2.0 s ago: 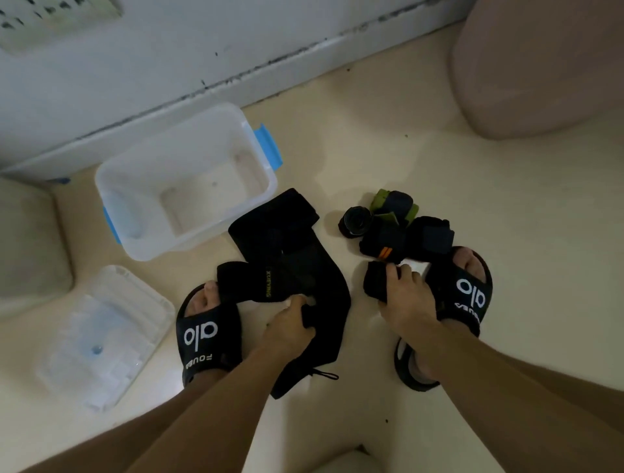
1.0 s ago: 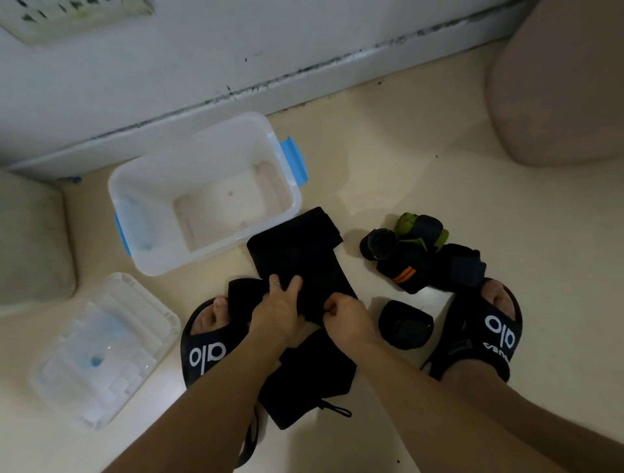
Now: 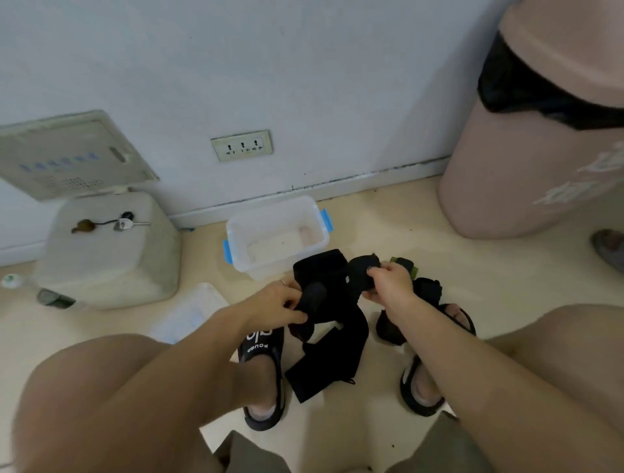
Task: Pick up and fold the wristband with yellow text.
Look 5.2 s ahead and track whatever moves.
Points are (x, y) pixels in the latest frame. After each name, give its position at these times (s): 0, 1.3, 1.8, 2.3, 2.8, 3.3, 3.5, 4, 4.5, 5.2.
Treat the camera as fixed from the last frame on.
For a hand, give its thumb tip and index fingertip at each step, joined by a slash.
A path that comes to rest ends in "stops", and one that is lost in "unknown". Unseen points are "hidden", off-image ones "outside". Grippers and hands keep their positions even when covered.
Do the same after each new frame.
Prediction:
black wristband with bright yellow text: (330, 291) (284, 262) (290, 249) (306, 255) (323, 247) (318, 243) (307, 243) (322, 241) (323, 222) (316, 221)
black wristband with thumb loop: (324, 363) (314, 370) (322, 351) (347, 269) (360, 250) (353, 244) (341, 246) hidden hidden (371, 251)
black wristband with faint text: (322, 265) (322, 265) (322, 265) (335, 310) (337, 293) (340, 304) (339, 319) stops
left hand: (302, 318)/(291, 318) (272, 263)/(272, 257) (287, 243)/(286, 231) (318, 266)/(308, 234) (327, 251)/(317, 226) (321, 228)/(313, 226) (308, 210)/(314, 223) (302, 213)/(306, 228) (301, 206)/(284, 210) (332, 171)/(309, 189)
right hand: (368, 273)/(371, 271) (329, 352)/(324, 326) (328, 331)/(335, 335) (344, 247)/(345, 253) (359, 219)/(342, 229) (347, 215)/(332, 226) (333, 231)/(324, 237) (351, 245)/(346, 249) (372, 252)/(377, 245) (376, 214)/(367, 201)

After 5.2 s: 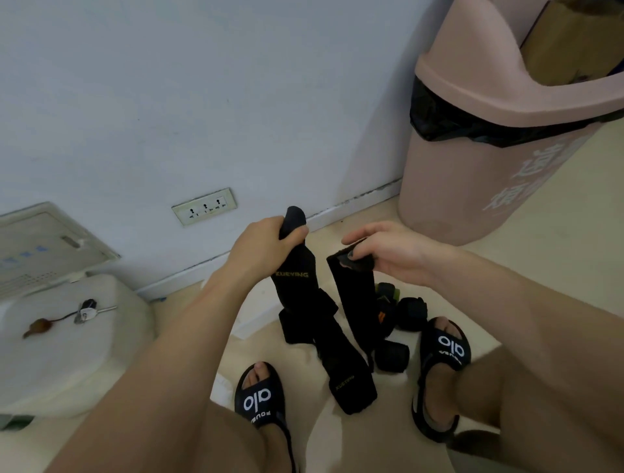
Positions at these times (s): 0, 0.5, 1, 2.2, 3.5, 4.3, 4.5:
black wristband with bright yellow text: (297, 275) (306, 252) (308, 246) (318, 222) (310, 221) (299, 209) (300, 203)
black wristband with thumb loop: (357, 293) (344, 241) (349, 247) (359, 227) (346, 235) (331, 219) (328, 219)
left hand: (303, 224)/(284, 244) (303, 198)/(293, 221) (299, 184)/(288, 207) (311, 199)/(313, 191) (284, 194)/(264, 176) (287, 188)/(288, 165) (289, 184)/(287, 162)
right hand: (353, 257)/(342, 246) (356, 227)/(329, 206) (341, 230)/(323, 196) (348, 182)/(353, 177) (336, 183)/(337, 187) (326, 205)/(337, 200) (323, 200)/(331, 192)

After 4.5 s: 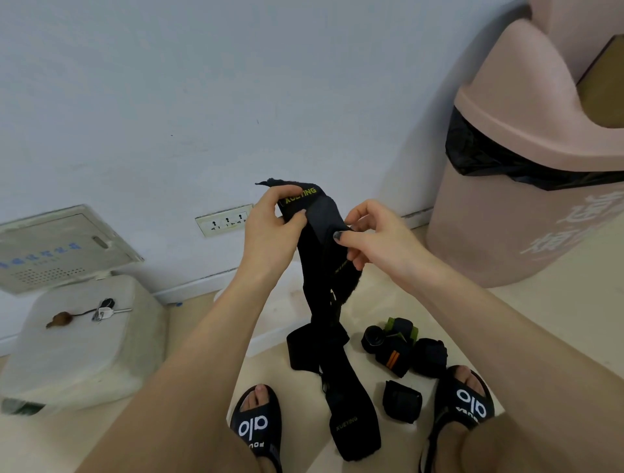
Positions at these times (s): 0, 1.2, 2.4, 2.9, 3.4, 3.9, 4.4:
black wristband with bright yellow text: (312, 234) (319, 225) (331, 257) (342, 261) (340, 262) (354, 269) (350, 265)
black wristband with thumb loop: (339, 254) (336, 273) hidden hidden hidden hidden hidden
left hand: (303, 213)/(303, 190) (315, 215)/(307, 186) (314, 191)/(314, 191) (312, 203)/(312, 200) (335, 214)/(333, 203) (338, 219)/(336, 200) (330, 221)/(339, 216)
right hand: (336, 233)/(346, 226) (334, 227)/(330, 243) (326, 231)/(317, 225) (331, 212)/(321, 230) (346, 204)/(329, 225) (347, 218)/(334, 222) (343, 229)/(330, 235)

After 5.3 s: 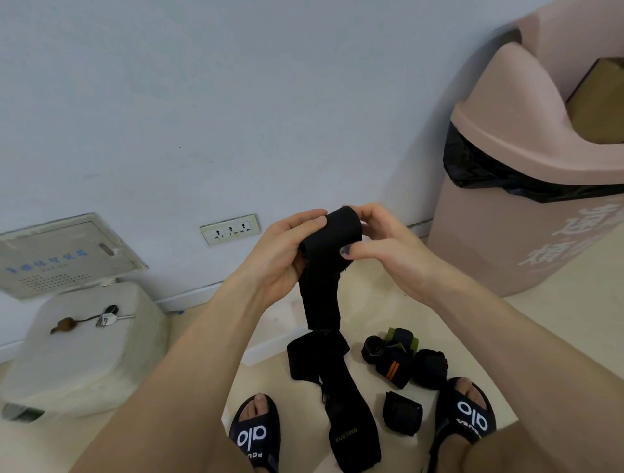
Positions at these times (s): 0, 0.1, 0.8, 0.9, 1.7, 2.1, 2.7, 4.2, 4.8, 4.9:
black wristband with bright yellow text: (327, 252) (327, 254) (333, 263) (335, 261) (336, 252) (343, 253) (334, 251) (345, 256) (339, 258) (340, 259)
left hand: (324, 221)/(331, 216) (324, 220)/(335, 222) (322, 218)/(348, 228) (325, 212)/(346, 229) (307, 202)/(325, 207) (320, 214)/(330, 205) (315, 211)/(321, 205) (328, 221)/(333, 207) stops
right hand: (343, 252)/(340, 223) (338, 258)/(341, 220) (344, 236)/(358, 225) (345, 232)/(357, 216) (354, 214)/(340, 208) (360, 210)/(346, 206) (347, 215)/(341, 203) (351, 224)/(348, 209) (348, 223)/(346, 218) (349, 224)/(346, 219)

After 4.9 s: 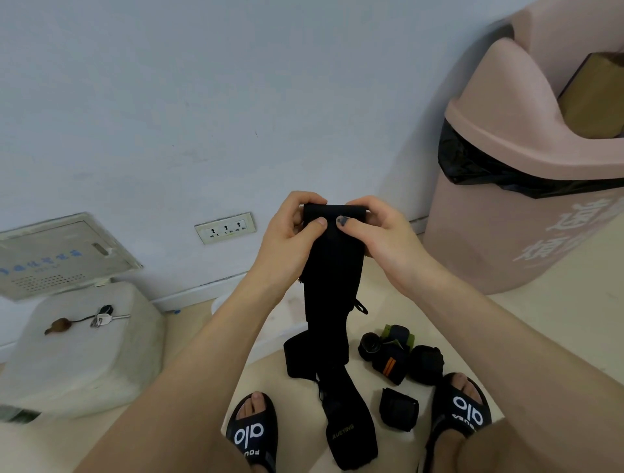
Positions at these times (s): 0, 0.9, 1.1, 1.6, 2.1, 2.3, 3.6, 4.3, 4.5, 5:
black wristband with bright yellow text: (333, 256) (341, 265) (337, 263) (339, 260) (334, 262) (337, 259) (337, 258) (326, 254) (320, 248) (320, 252)
left hand: (320, 220)/(326, 204) (320, 221)/(328, 208) (317, 224)/(329, 215) (320, 224)/(330, 206) (322, 229)/(331, 216) (321, 217)/(331, 211) (320, 212)/(329, 211) (305, 217)/(311, 203) stops
right hand: (341, 221)/(339, 215) (340, 227)/(335, 217) (338, 225)/(336, 212) (338, 225)/(338, 217) (341, 215)/(335, 216) (336, 228)/(332, 215) (334, 224)/(333, 209) (354, 219)/(331, 219) (341, 240)/(328, 225) (336, 227)/(324, 225)

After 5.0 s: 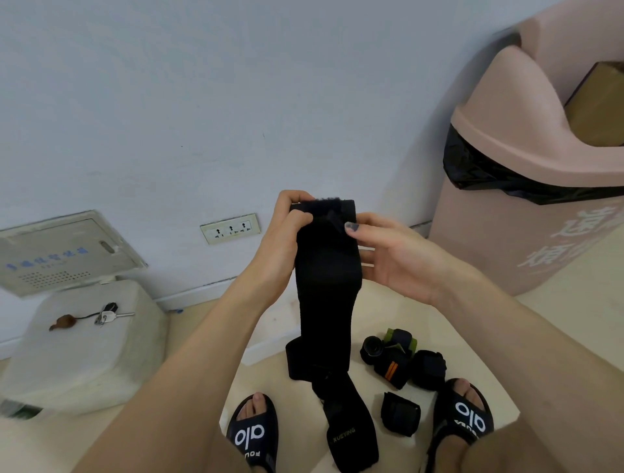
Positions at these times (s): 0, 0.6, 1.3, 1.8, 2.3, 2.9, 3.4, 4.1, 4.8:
black wristband with bright yellow text: (328, 254) (337, 254) (346, 254) (340, 250) (338, 252) (343, 252) (341, 249) (338, 248) (330, 254)
left hand: (309, 219)/(317, 203) (324, 226)/(332, 205) (324, 225)/(337, 207) (328, 225)/(333, 208) (323, 214)/(333, 212) (330, 213)/(333, 209) (328, 217)/(334, 207) (326, 213)/(334, 212) (321, 237)/(324, 217)
right hand: (344, 229)/(331, 226) (343, 240)/(345, 202) (337, 235)/(345, 208) (352, 204)/(340, 202) (342, 239)/(347, 214) (347, 232)/(343, 206) (346, 223)/(342, 209) (344, 222)/(343, 208) (337, 224)/(332, 222)

